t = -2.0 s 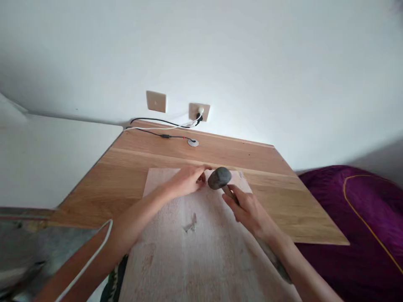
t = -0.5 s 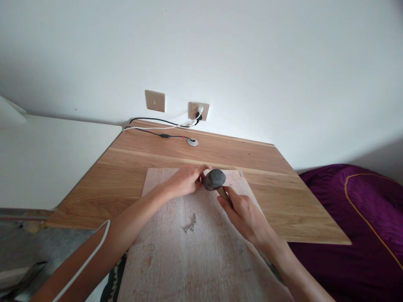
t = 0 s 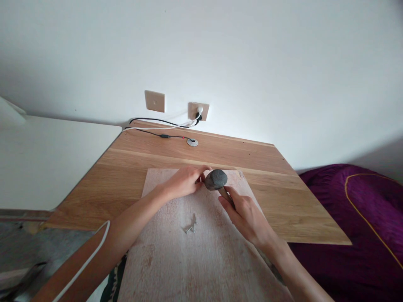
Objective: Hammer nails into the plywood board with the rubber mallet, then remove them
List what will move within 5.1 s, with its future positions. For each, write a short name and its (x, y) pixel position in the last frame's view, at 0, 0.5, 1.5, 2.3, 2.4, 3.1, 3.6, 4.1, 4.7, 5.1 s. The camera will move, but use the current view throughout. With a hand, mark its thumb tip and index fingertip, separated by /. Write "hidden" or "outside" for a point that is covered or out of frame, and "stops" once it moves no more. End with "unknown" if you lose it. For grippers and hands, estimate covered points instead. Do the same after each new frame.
rubber mallet: (229, 201) (245, 202) stops
small metal nail: hidden hidden hidden hidden hidden (221, 194) (221, 180) (216, 179) (216, 179) (216, 182)
left hand: (199, 182)/(212, 172) (201, 183)/(212, 173) (194, 229)/(200, 230) (192, 240)/(189, 244) (195, 239)/(191, 243) (217, 196)/(224, 200) (217, 180)/(225, 182) (212, 181)/(219, 182) (213, 181)/(217, 182) (212, 182)/(215, 186)
right hand: (221, 198)/(220, 200) (237, 196)/(234, 197) stops

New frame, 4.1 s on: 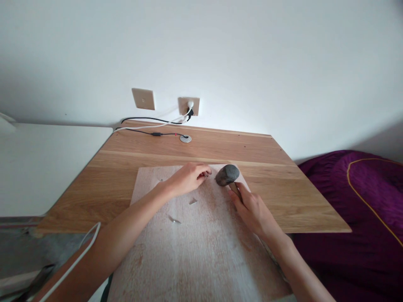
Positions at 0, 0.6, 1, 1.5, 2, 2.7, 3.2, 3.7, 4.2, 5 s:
rubber mallet: (239, 195) (239, 196) (239, 195) (239, 196) (237, 193) (231, 194) (232, 195) (233, 195) (256, 205) (255, 204)
small metal nail: (193, 202) (193, 202) (193, 202) (193, 202) (193, 202) (193, 202) (193, 202) (193, 202) (203, 202) (217, 175)
left hand: (204, 177)/(211, 177) (205, 176)/(209, 178) (205, 178)/(208, 182) (204, 177)/(208, 181) (205, 179)/(214, 169) (203, 178)/(213, 168) (203, 178)/(214, 167) (202, 178)/(213, 167) (192, 208)/(198, 210) (214, 176)/(218, 181)
right hand: (232, 191)/(228, 190) (232, 190)/(228, 191) (231, 190)/(228, 191) (231, 190)/(228, 190) (227, 189)/(225, 188) (222, 189)/(220, 189) (223, 189)/(220, 187) (225, 189)/(222, 190) (248, 200)/(245, 201) (248, 200)/(244, 197)

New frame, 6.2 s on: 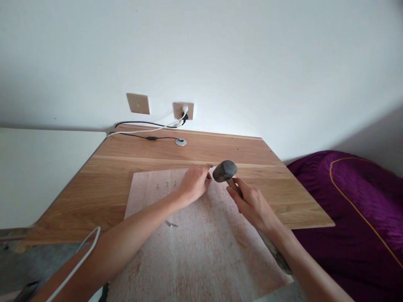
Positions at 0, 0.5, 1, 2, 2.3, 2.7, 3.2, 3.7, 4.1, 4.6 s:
rubber mallet: (239, 193) (236, 195) (235, 195) (239, 205) (243, 204) (241, 204) (243, 206) (251, 208) stops
small metal nail: (173, 225) (173, 225) (173, 225) hidden hidden (181, 207) (214, 178) (224, 177) (222, 177) (221, 180)
left hand: (207, 179)/(214, 169) (205, 178)/(214, 166) (206, 178)/(214, 167) (171, 229)/(180, 232) (172, 231)/(176, 236) (169, 214)/(180, 214) (211, 180)/(218, 178) (216, 178)/(224, 183) stops
right hand: (229, 188)/(227, 188) (227, 190)/(225, 190) (227, 190)/(225, 189) (232, 201)/(229, 200) (234, 198)/(236, 201) (232, 199)/(233, 202) (234, 201)/(235, 206) (244, 203)/(244, 206) (243, 202)/(243, 206) (241, 201)/(245, 209)

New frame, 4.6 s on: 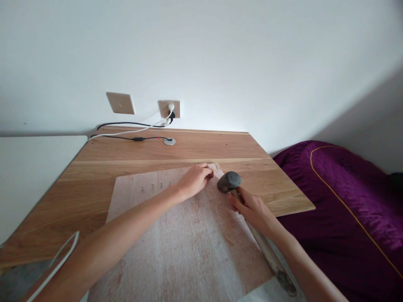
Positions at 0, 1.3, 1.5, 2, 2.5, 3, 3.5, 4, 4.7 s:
rubber mallet: (240, 202) (231, 192) (230, 193) (230, 195) (226, 212) (220, 213) (223, 213) (202, 217) (216, 222)
left hand: (208, 176)/(212, 181) (204, 177)/(213, 170) (203, 177)/(213, 168) (204, 177)/(213, 168) (185, 203)/(195, 198) (108, 263)/(123, 248) (113, 257)/(122, 245) (114, 259)/(123, 245) (104, 262)/(109, 240)
right hand: (230, 195)/(235, 202) (220, 184)/(223, 191) (219, 185)/(223, 192) (219, 186)/(222, 191) (222, 206)/(219, 204) (213, 213)/(211, 206) (216, 207)/(217, 207) (204, 219)/(206, 213) (225, 252)/(222, 234)

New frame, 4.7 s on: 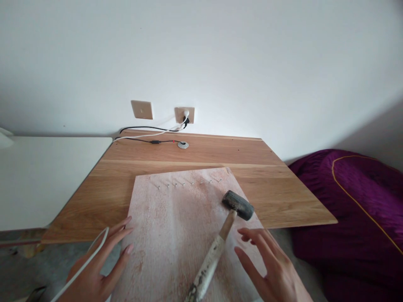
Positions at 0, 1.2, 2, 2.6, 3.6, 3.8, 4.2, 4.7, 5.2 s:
rubber mallet: (229, 224) (308, 205) (220, 208) stops
plywood board: (188, 227) (269, 205) (270, 205) (270, 204) (269, 205) (261, 205) (244, 206) (189, 211) (186, 209)
small metal nail: (159, 187) (159, 187) (159, 187) (159, 187) (159, 187) (159, 187) (159, 187) (161, 179) (163, 172)
left hand: (127, 248)/(132, 229) (237, 212)/(234, 203) (205, 178)/(205, 182) (205, 178)/(205, 182) (203, 175)/(205, 172) (199, 170)/(200, 167) (195, 164)/(194, 160) (179, 176)/(181, 171) (160, 173)/(167, 168)
right hand: (238, 253)/(235, 236) (329, 256)/(323, 233) (233, 224)/(236, 231) (236, 222)/(235, 228) (312, 207)/(324, 203) unknown

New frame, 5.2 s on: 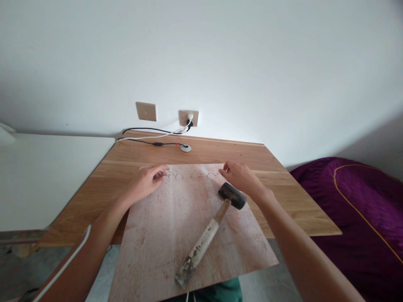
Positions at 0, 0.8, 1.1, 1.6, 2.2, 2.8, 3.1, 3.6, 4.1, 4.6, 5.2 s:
small metal nail: (166, 174) hidden hidden hidden hidden hidden hidden hidden hidden hidden (170, 186)
small metal nail: (170, 175) (168, 175) (170, 174) (172, 180) (173, 188) stops
small metal nail: (176, 175) (176, 175) (176, 175) (176, 175) hidden hidden hidden (184, 195) stops
small metal nail: (183, 175) (183, 175) (183, 175) (183, 175) (181, 174) (181, 174) (182, 175) (179, 178) (177, 183) stops
small metal nail: (191, 174) (191, 174) (191, 174) (191, 174) (191, 174) (192, 174) (190, 177) (191, 184) stops
small metal nail: (200, 174) (200, 174) (200, 174) (201, 174) hidden hidden hidden (200, 185) stops
small metal nail: (208, 174) (208, 174) (206, 173) hidden hidden hidden hidden (198, 179) stops
small metal nail: (218, 173) (209, 173) hidden hidden hidden hidden hidden (208, 176) stops
left hand: (163, 176)/(169, 171) (167, 174)/(170, 175) (168, 175)/(172, 177) (176, 176)/(169, 179) (179, 174)/(179, 177) (181, 174)/(175, 177) (182, 177)/(185, 175) (186, 174)/(184, 175) (189, 172)/(183, 173) (186, 180)/(179, 177) (149, 288)/(169, 247)
right hand: (222, 169)/(224, 172) (209, 174)/(210, 176) (208, 172)/(207, 175) (204, 174)/(200, 173) (203, 172)/(197, 174) (193, 173)/(191, 175) (192, 178)/(190, 176) (223, 178)/(223, 175) (250, 202)/(247, 200) (254, 215)/(252, 208) (245, 222)/(243, 218)

